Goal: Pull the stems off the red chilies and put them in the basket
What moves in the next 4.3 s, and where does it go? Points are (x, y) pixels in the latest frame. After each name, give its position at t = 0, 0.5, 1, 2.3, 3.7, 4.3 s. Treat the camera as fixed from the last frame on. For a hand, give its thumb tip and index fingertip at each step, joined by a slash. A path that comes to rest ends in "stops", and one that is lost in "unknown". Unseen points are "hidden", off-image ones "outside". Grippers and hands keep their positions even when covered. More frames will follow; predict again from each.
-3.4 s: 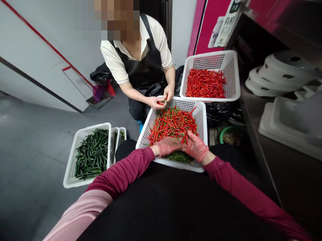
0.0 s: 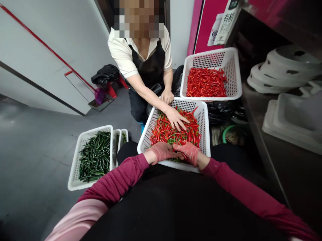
bunch of red chilies: (182, 155) (189, 157) (193, 151) (183, 149) (179, 148) (184, 147)
left hand: (179, 154)/(171, 157) (172, 148)/(170, 145) (175, 136)/(174, 136) (181, 140)/(176, 142) (177, 137)/(173, 141) (180, 144)/(174, 151)
right hand: (172, 147)/(175, 149) (179, 148)/(184, 153) (183, 142)/(185, 142) (177, 146)/(181, 145) (172, 145)/(175, 143) (178, 138)/(180, 138)

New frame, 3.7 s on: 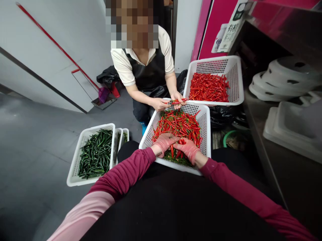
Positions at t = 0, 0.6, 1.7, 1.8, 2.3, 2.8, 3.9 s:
bunch of red chilies: (180, 149) (186, 148) (190, 151) (196, 147) (188, 153) (189, 148) (183, 144)
left hand: (180, 138)/(175, 142) (182, 145)/(176, 151) (169, 139)/(167, 142) (166, 141)/(166, 141) (176, 144)/(173, 144) unknown
right hand: (174, 145)/(177, 144) (180, 139)/(182, 140) (185, 147)/(186, 148) (189, 141)/(190, 144) (183, 145)/(184, 145) (184, 146)/(185, 144) (177, 140)/(178, 139)

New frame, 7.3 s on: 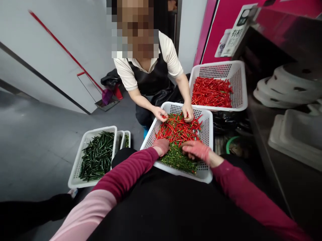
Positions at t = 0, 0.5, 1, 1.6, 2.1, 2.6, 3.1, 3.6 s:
bunch of red chilies: hidden hidden hidden (179, 147) (179, 154) (182, 154) (183, 158) (186, 172)
left hand: (171, 149)/(169, 148) (176, 144)/(173, 147) (161, 159)/(165, 154) (175, 138)/(171, 139) (180, 146)/(177, 148) (177, 151)/(177, 151) (179, 160)/(178, 157) (181, 157)/(182, 163)
right hand: (183, 149)/(181, 147) (170, 149)/(170, 152) (179, 156)/(181, 156) (175, 146)/(173, 146) (173, 154)/(176, 158) (177, 154)/(180, 159) (182, 160)/(181, 164) (186, 176)/(182, 179)

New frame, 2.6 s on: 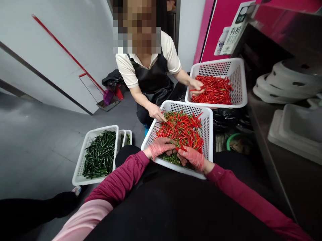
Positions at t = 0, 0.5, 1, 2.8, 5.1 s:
bunch of red chilies: (182, 150) (183, 153) (186, 167) (199, 148) (192, 151)
left hand: (177, 147)/(177, 147) (179, 156)/(179, 154) (182, 153)/(183, 159) unknown
right hand: (177, 150)/(181, 155) (182, 156)/(182, 160) (186, 170)/(183, 173) (193, 142)/(195, 142) (187, 142)/(188, 145)

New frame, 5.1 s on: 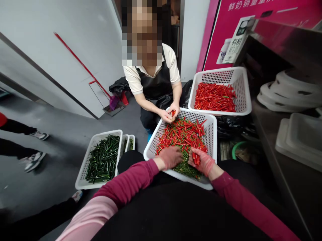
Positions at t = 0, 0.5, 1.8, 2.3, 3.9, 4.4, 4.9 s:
bunch of red chilies: (196, 159) (195, 158) (183, 165) (180, 158) (196, 161) (190, 155) (181, 140)
left hand: (182, 159)/(180, 158) (177, 146)/(174, 145) (179, 163)/(179, 160) (174, 154)/(175, 158) (176, 149)/(175, 148) (183, 161)/(178, 163) (166, 143)/(164, 148)
right hand: (190, 149)/(191, 152) (188, 149)/(189, 148) (163, 158)/(163, 155) (175, 164)/(178, 160) (189, 152)/(189, 152) (185, 151)/(186, 150) (178, 143)/(176, 142)

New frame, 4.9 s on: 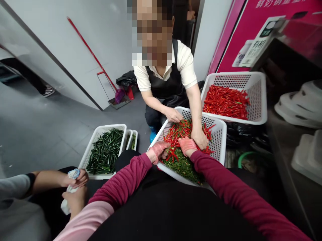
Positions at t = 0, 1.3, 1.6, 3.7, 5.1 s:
bunch of red chilies: hidden hidden hidden (207, 158) (196, 157)
left hand: (171, 144)/(169, 149) (178, 151)/(182, 147) unknown

